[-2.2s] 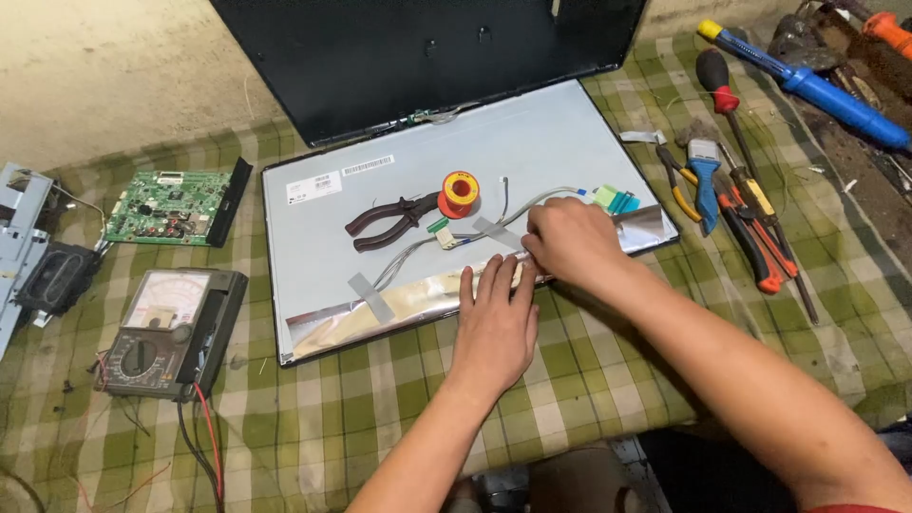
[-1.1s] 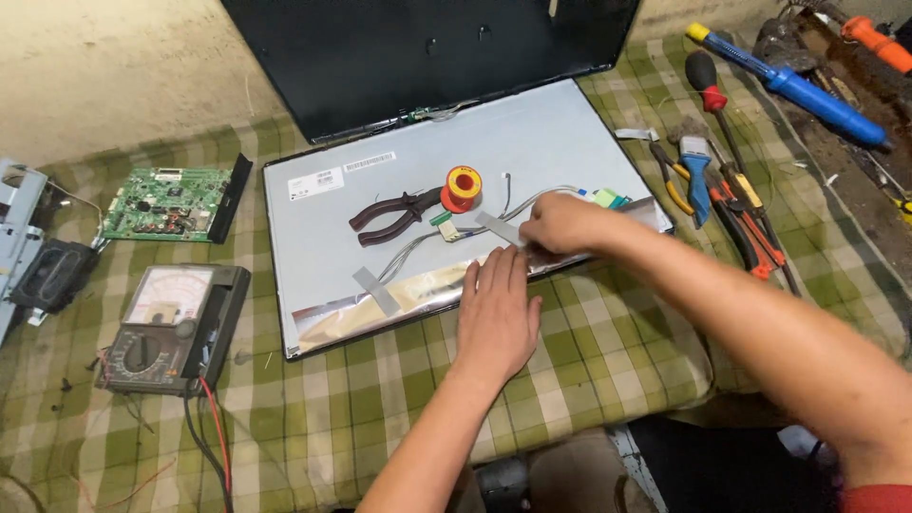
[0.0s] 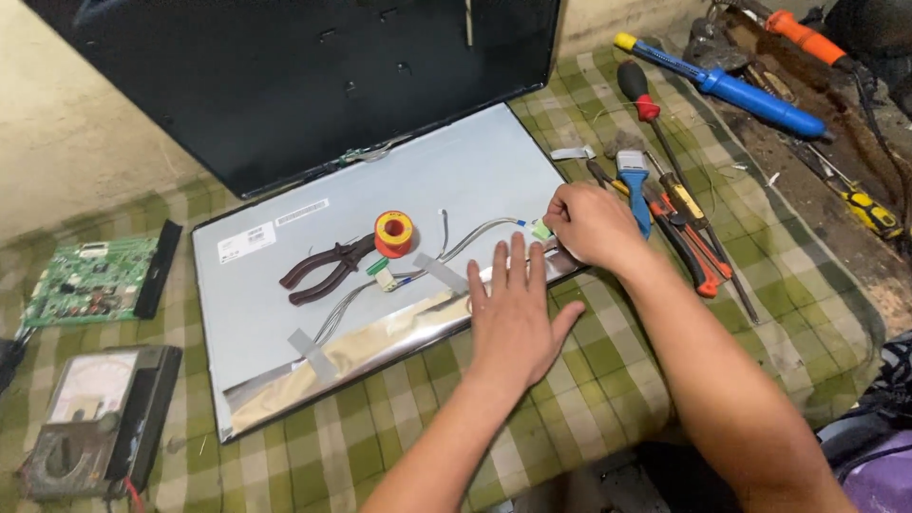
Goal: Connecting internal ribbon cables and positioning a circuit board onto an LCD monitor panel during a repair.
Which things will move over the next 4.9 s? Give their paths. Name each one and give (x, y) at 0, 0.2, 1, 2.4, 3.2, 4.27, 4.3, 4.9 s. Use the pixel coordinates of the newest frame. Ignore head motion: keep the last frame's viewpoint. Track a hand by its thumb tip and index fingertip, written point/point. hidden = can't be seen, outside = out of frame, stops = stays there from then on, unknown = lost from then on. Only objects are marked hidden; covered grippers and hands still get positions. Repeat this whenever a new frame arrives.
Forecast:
left hand: (586, 300)/(536, 248) (583, 302)/(536, 250) (567, 297)/(537, 250) (540, 316)/(542, 273) (537, 314)/(534, 273) (525, 281)/(519, 263) stops
right hand: (553, 219)/(555, 220) (551, 199)/(556, 193) (557, 257)/(536, 201) (541, 242)/(533, 234) (539, 250)/(532, 238) stops

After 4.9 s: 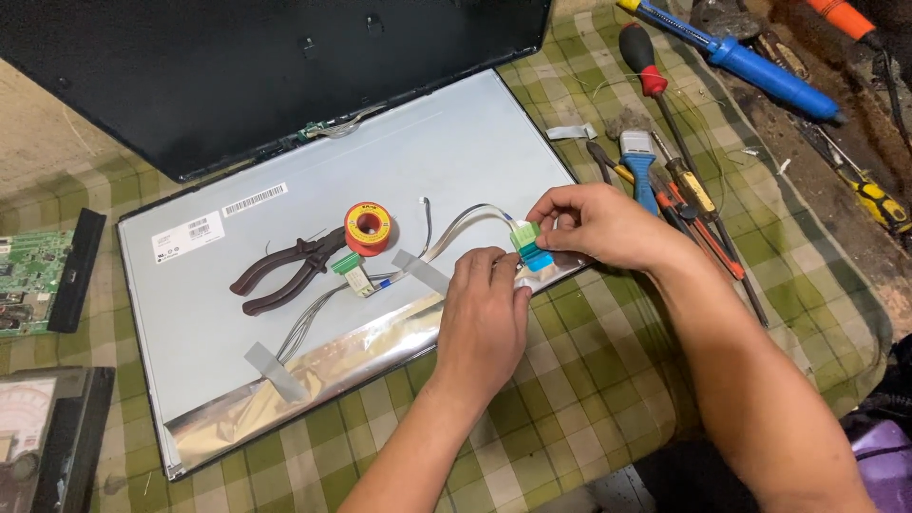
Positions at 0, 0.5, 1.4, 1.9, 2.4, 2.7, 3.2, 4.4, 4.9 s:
left hand: (524, 287)/(515, 259) (524, 285)/(516, 260) (523, 287)/(525, 278) (518, 288)/(517, 264) (516, 290)/(516, 265) (518, 289)/(517, 264) (517, 291)/(516, 265) (516, 284)/(517, 264) (516, 287)/(509, 257)
right hand: (541, 246)/(534, 236) (556, 245)/(554, 245) (558, 247)/(557, 246) (562, 251)/(558, 248) (561, 254)/(557, 246) (563, 255)/(559, 249) (562, 256)/(558, 247) (551, 245)/(549, 242) (550, 244)/(545, 235)

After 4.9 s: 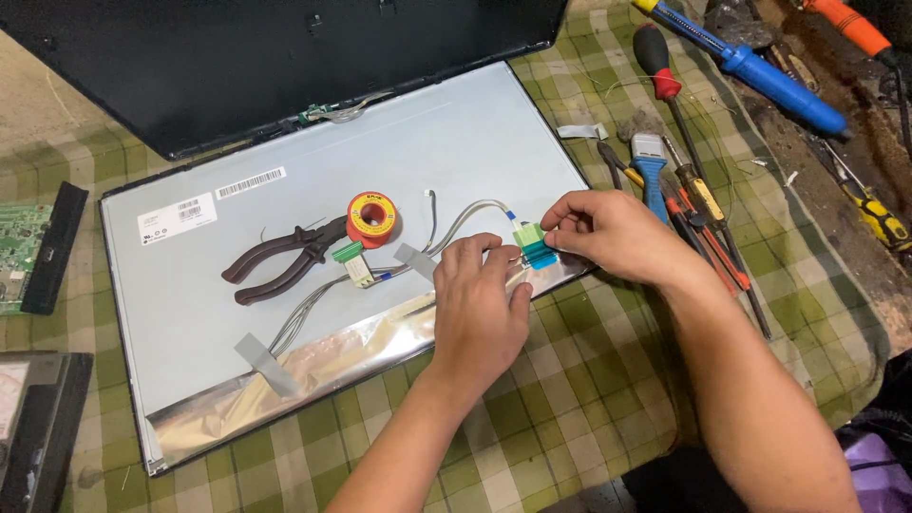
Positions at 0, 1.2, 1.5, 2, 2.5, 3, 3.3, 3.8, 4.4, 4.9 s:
left hand: (522, 287)/(515, 256) (524, 287)/(530, 280) (524, 288)/(529, 281) (522, 275)/(521, 259) stops
right hand: (557, 244)/(552, 236) (556, 257)/(560, 248) (560, 262)/(554, 255) (561, 259)/(555, 262) (570, 239)/(567, 244) stops

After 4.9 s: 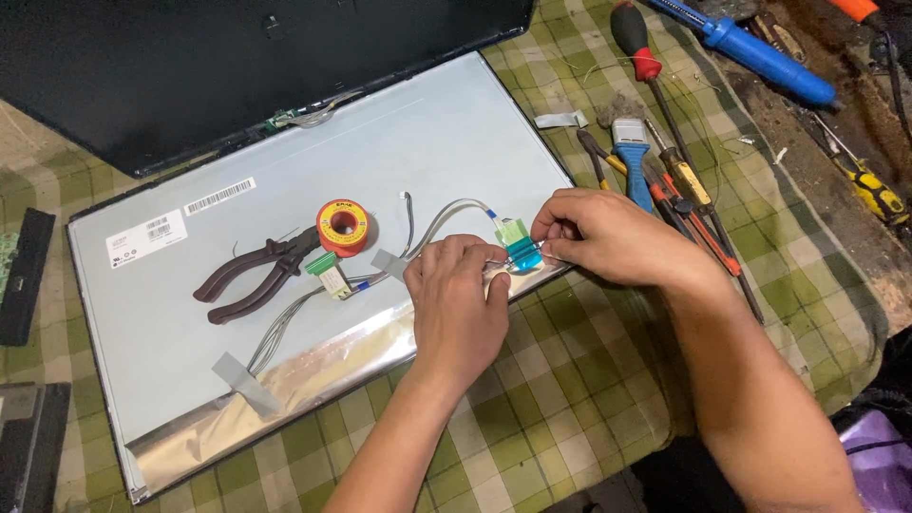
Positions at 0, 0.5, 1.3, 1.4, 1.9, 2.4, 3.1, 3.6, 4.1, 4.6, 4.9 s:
left hand: (501, 279)/(502, 265) (502, 281)/(502, 265) (501, 281)/(503, 264) (503, 281)/(502, 263) (503, 283)/(502, 264) (503, 279)/(503, 262) (498, 249)/(490, 233) (513, 263)/(516, 227) (498, 277)/(497, 257) (500, 278)/(488, 249) (516, 291)/(504, 273)
right hand: (550, 249)/(547, 242) (549, 247)/(547, 247) (550, 254)/(548, 248) (553, 253)/(549, 248) (550, 252)/(549, 245) (543, 241)/(545, 250) (525, 237)/(504, 233) (539, 224)/(522, 216) (543, 235)/(526, 236) (541, 237)/(528, 242) (542, 206)/(534, 206)

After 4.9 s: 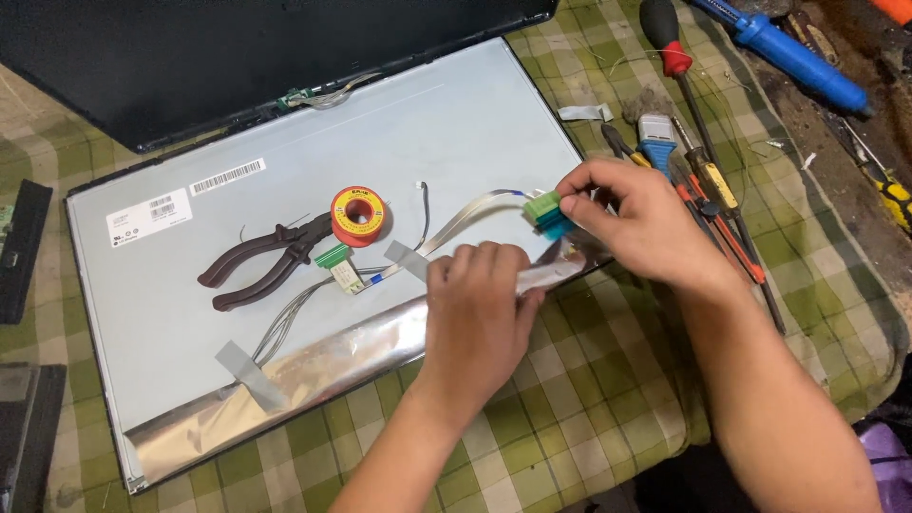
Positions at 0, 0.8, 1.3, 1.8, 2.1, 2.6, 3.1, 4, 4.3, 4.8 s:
grey ribbon cable with green and blue connector: (467, 209) (455, 212) (454, 205) (455, 192) (463, 188) (471, 201) stops
left hand: (536, 289)/(524, 269) (565, 358)/(534, 306) (557, 349)/(542, 316) (541, 323)/(533, 279) (573, 321)/(532, 262) (526, 287)/(523, 262) (520, 278)/(522, 261) stops
right hand: (567, 201)/(559, 201) (558, 210)/(556, 215) (546, 226)/(545, 234) (551, 207)/(543, 195) (561, 203)/(554, 194) (558, 233)/(552, 222) stops

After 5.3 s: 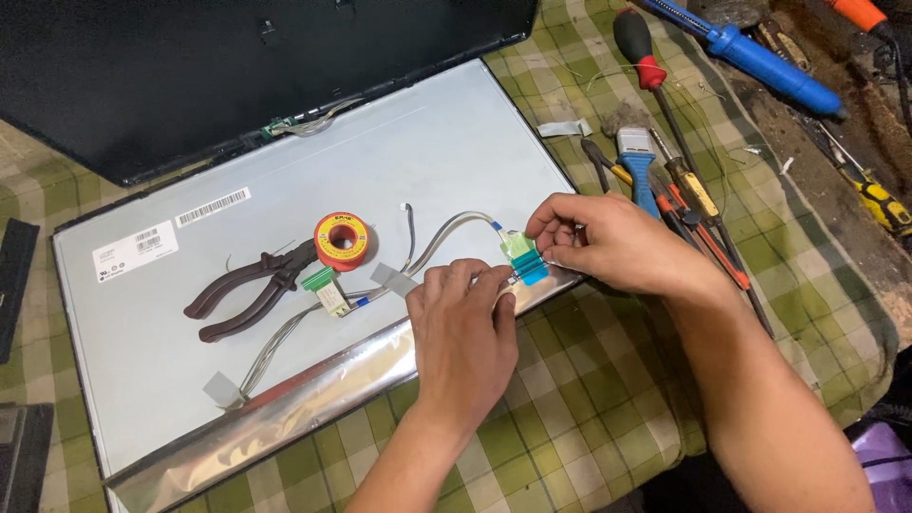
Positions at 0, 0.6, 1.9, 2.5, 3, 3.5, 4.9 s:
left hand: (506, 296)/(511, 280) (505, 297)/(511, 276) (506, 301)/(511, 278) (527, 315)/(511, 277) (529, 316)/(510, 277) (530, 319)/(509, 280) (542, 312)/(496, 255)
right hand: (548, 252)/(538, 243) (552, 254)/(542, 249) (560, 267)/(558, 261) (557, 307)/(555, 261) (554, 304)/(558, 264) (551, 297)/(548, 257) (549, 227)/(553, 213)

